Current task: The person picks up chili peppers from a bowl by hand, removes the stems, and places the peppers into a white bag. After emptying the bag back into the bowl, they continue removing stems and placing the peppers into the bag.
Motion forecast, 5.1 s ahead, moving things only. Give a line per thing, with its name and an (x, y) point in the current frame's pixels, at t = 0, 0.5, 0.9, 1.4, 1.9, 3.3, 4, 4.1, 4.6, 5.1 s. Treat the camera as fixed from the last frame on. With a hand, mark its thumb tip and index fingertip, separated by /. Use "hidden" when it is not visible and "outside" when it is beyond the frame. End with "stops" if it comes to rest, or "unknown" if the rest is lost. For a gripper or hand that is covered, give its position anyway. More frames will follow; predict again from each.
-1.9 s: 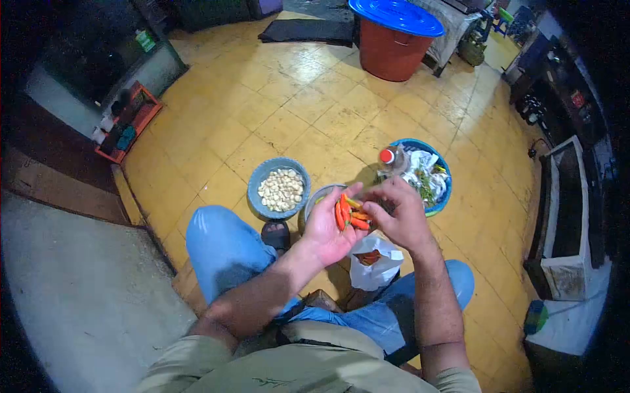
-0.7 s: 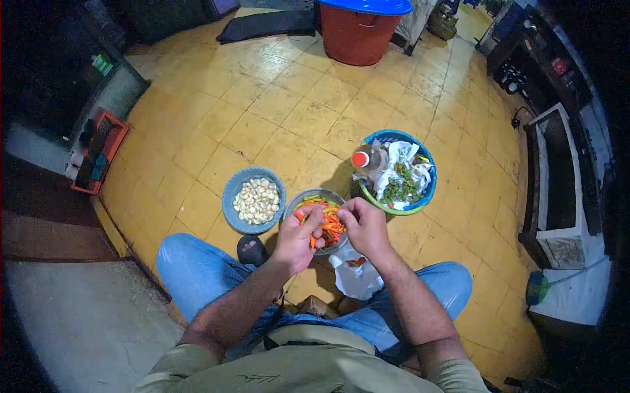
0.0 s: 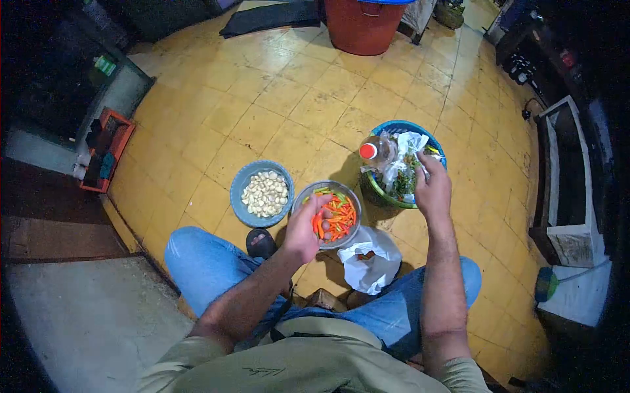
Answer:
handful of red and orange chili peppers: (320, 226) (331, 233) (327, 223) (324, 214) (329, 216) (332, 221) (336, 224) (333, 223) (332, 220) (326, 214)
left hand: (313, 196)/(328, 200) (319, 199)/(348, 209) (338, 210)/(341, 210) (337, 211)/(338, 198) (340, 217)/(340, 198) (347, 219)/(350, 215) (347, 228)/(346, 221) (344, 227)/(343, 219) (344, 230)/(337, 192) (340, 214)/(338, 201)
right hand: (422, 165)/(421, 155) (338, 225)/(337, 215) (351, 211)/(355, 209) (408, 177)/(406, 169) (390, 174)/(391, 168) (348, 213)/(346, 207) (360, 207)/(362, 206) (382, 185)/(381, 184) (363, 208)/(359, 195) (345, 213)/(349, 211)

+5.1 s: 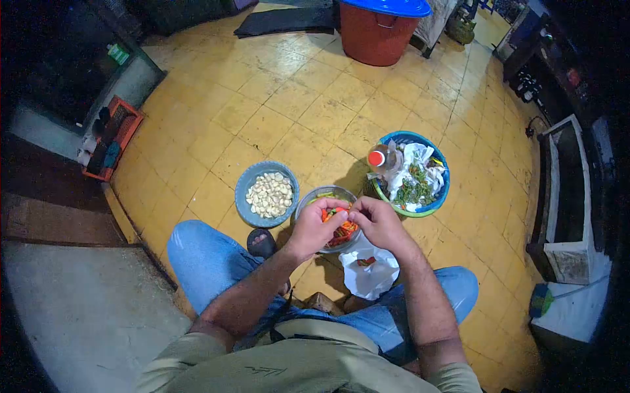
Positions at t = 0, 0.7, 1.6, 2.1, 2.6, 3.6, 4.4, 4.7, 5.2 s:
handful of red and orange chili peppers: (333, 216) (337, 226) (340, 223) (339, 225) (337, 222) (316, 218) (322, 217) stops
left hand: (346, 217)/(345, 204) (353, 228)/(350, 221) (351, 234)/(341, 191) (349, 234)/(342, 197) (349, 222)/(348, 215) (316, 199)/(322, 188) (319, 197)/(325, 187) stops
right hand: (351, 216)/(355, 215) (356, 219)/(359, 216) (351, 222)/(350, 210) (339, 225)/(344, 221) (358, 210)/(362, 212) unknown

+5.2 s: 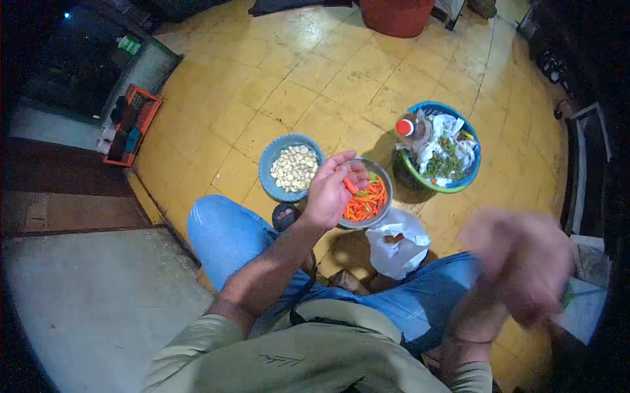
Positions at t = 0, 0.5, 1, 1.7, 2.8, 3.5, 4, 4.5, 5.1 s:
handful of red and orange chili peppers: (350, 185) (346, 171) (359, 176) hidden hidden hidden hidden hidden hidden
handful of red, orange and yellow-green chili peppers: hidden hidden hidden hidden hidden hidden (393, 238) (402, 203) (364, 198)
left hand: (345, 166)/(352, 155) (351, 167)/(346, 150) (364, 178)/(362, 164) (364, 183)/(350, 159) (390, 221)/(389, 212) (391, 224)/(392, 214) (386, 212)/(385, 203) (371, 179)/(397, 190) (356, 172)/(372, 172)
right hand: (526, 301)/(507, 290) (367, 179)/(371, 183) (381, 191)/(386, 189) (468, 153)/(462, 140) (389, 224)/(393, 226) (389, 219)/(386, 215) (396, 244)/(392, 235) (399, 207)/(395, 202) (373, 209)/(374, 185)

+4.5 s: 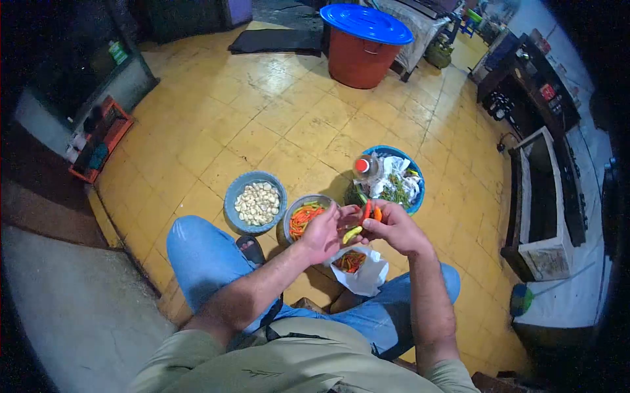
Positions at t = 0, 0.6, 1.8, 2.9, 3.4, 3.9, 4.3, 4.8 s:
handful of red, orange and yellow-green chili peppers: (365, 217) (332, 219) (343, 230) (339, 230) (327, 224) (331, 228) (335, 235) (325, 227)
left hand: (338, 202)/(359, 211) (324, 199)/(338, 199) (347, 221)/(350, 215) (343, 217)/(350, 218) (330, 208)/(332, 203) (336, 212)/(336, 205) (340, 219)/(342, 221) (323, 207)/(329, 208)
right hand: (363, 220)/(360, 218) (341, 226)/(341, 207) (356, 202)/(357, 203) (353, 204)/(353, 211) (405, 176)/(406, 167) (341, 212)/(344, 213) (347, 207)/(351, 203) (388, 186)/(390, 177)

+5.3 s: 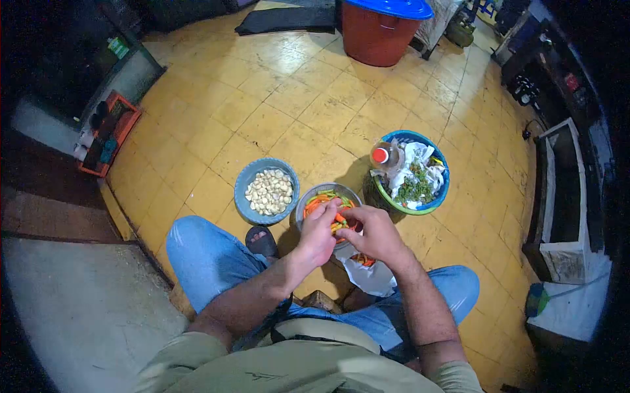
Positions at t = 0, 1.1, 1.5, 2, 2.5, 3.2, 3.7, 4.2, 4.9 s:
handful of red, orange and yellow-green chili peppers: (339, 223) (337, 224) (339, 222) (342, 221) (342, 220) (335, 212) (329, 208) (334, 219) (335, 213)
left hand: (332, 203)/(342, 201) (338, 204)/(339, 198) (333, 203)/(339, 199) (344, 207)/(345, 201) (348, 214)/(350, 204) (329, 202)/(334, 200) (320, 197)/(332, 196) (327, 198)/(345, 201) (342, 205)/(341, 199)
right hand: (344, 234)/(344, 218) (392, 194)/(391, 186) (349, 214)/(353, 214) (354, 206)/(359, 209) (356, 208)/(361, 214) (389, 186)/(391, 176) (356, 204)/(357, 200) (342, 220)/(339, 207) (361, 214)/(361, 209)

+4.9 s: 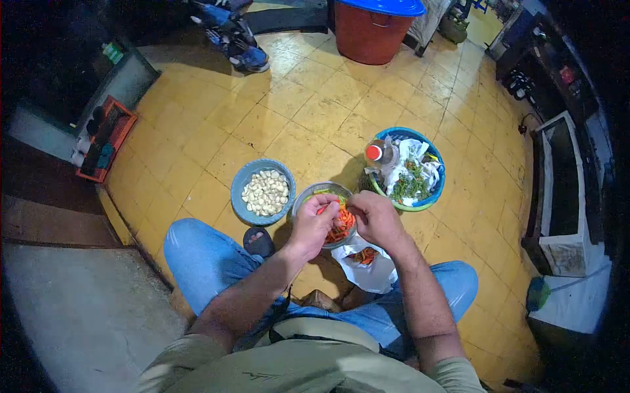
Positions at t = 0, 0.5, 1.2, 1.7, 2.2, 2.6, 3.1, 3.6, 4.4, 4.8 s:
handful of red, orange and yellow-green chili peppers: (330, 211) (324, 204) (331, 211) (336, 212) (347, 212) hidden hidden hidden hidden hidden
left hand: (336, 204)/(335, 198) (315, 191)/(328, 193) (315, 190)/(348, 199) (331, 197)/(341, 199) (341, 206)/(343, 211) (313, 194)/(328, 198) (313, 192)/(335, 190) (338, 214)/(339, 186) (347, 258)/(350, 237) (364, 257)/(371, 247)
right hand: (355, 212)/(355, 207) (422, 176)/(420, 165) (336, 226)/(332, 213) (346, 205)/(347, 200) (362, 196)/(365, 195) (435, 168)/(437, 169) (332, 222)/(334, 216) (344, 211)/(344, 211) (357, 266)/(348, 263) (349, 270)/(347, 269)

